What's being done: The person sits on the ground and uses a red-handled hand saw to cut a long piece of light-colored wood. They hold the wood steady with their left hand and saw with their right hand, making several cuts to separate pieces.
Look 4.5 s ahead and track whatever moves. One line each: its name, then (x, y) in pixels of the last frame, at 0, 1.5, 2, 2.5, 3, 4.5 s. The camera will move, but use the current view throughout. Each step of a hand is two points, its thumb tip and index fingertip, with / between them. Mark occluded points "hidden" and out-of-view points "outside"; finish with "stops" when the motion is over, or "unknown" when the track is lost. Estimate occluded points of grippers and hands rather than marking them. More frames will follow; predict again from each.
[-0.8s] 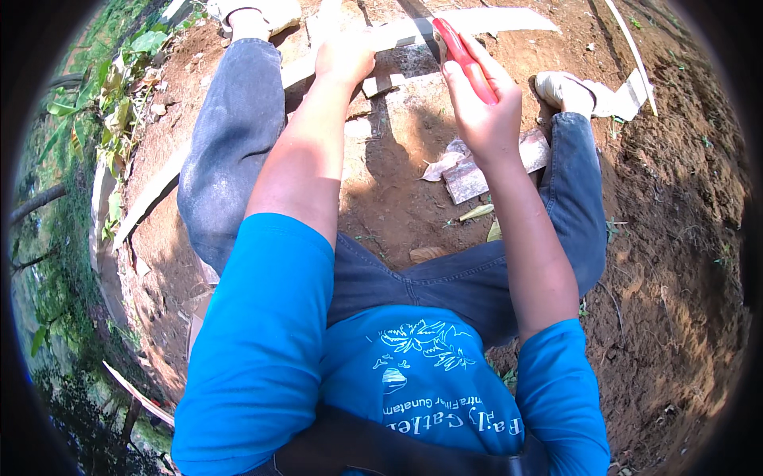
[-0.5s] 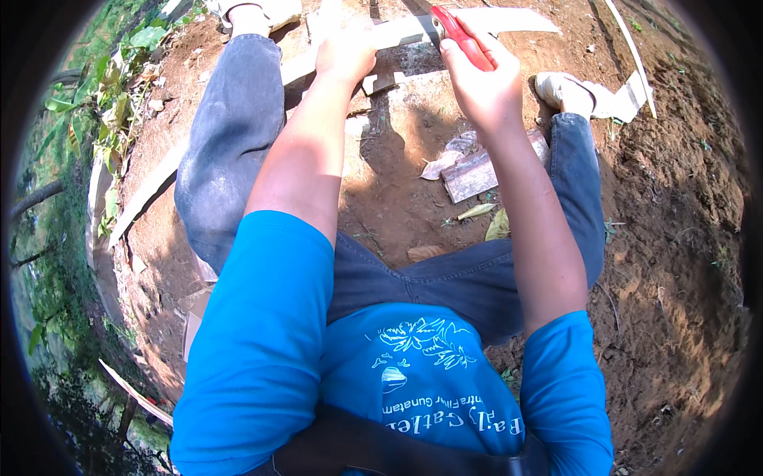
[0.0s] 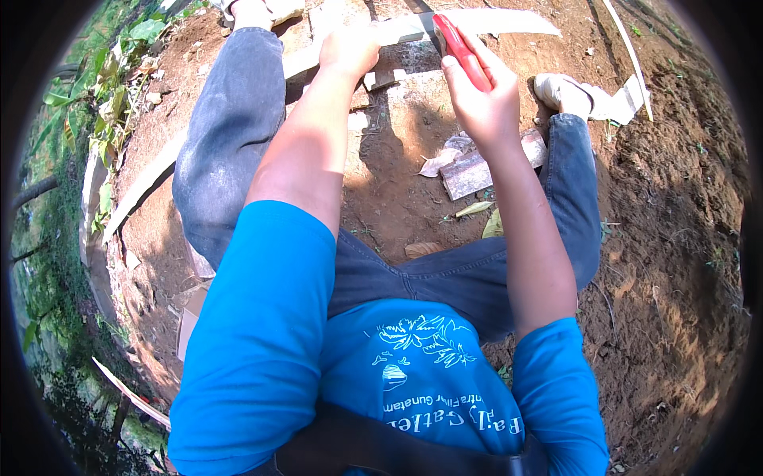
red-handled hand saw: (441, 25) (463, 113) (529, 120) (478, 57) (458, 37) (445, 13)
long light-colored wooden plank: (372, 35) (369, 30) (368, 24) (365, 23) (360, 18) (355, 16)
left hand: (366, 41)/(371, 33) (361, 40)/(361, 33) (355, 33)/(359, 24) (364, 34)/(358, 18) (370, 30)/(353, 17) (372, 25)/outside
right hand: (445, 61)/(458, 32) (468, 185)/(485, 139) (533, 204)/(555, 159) (483, 127)/(498, 88) (471, 104)/(479, 65) (451, 63)/(462, 28)

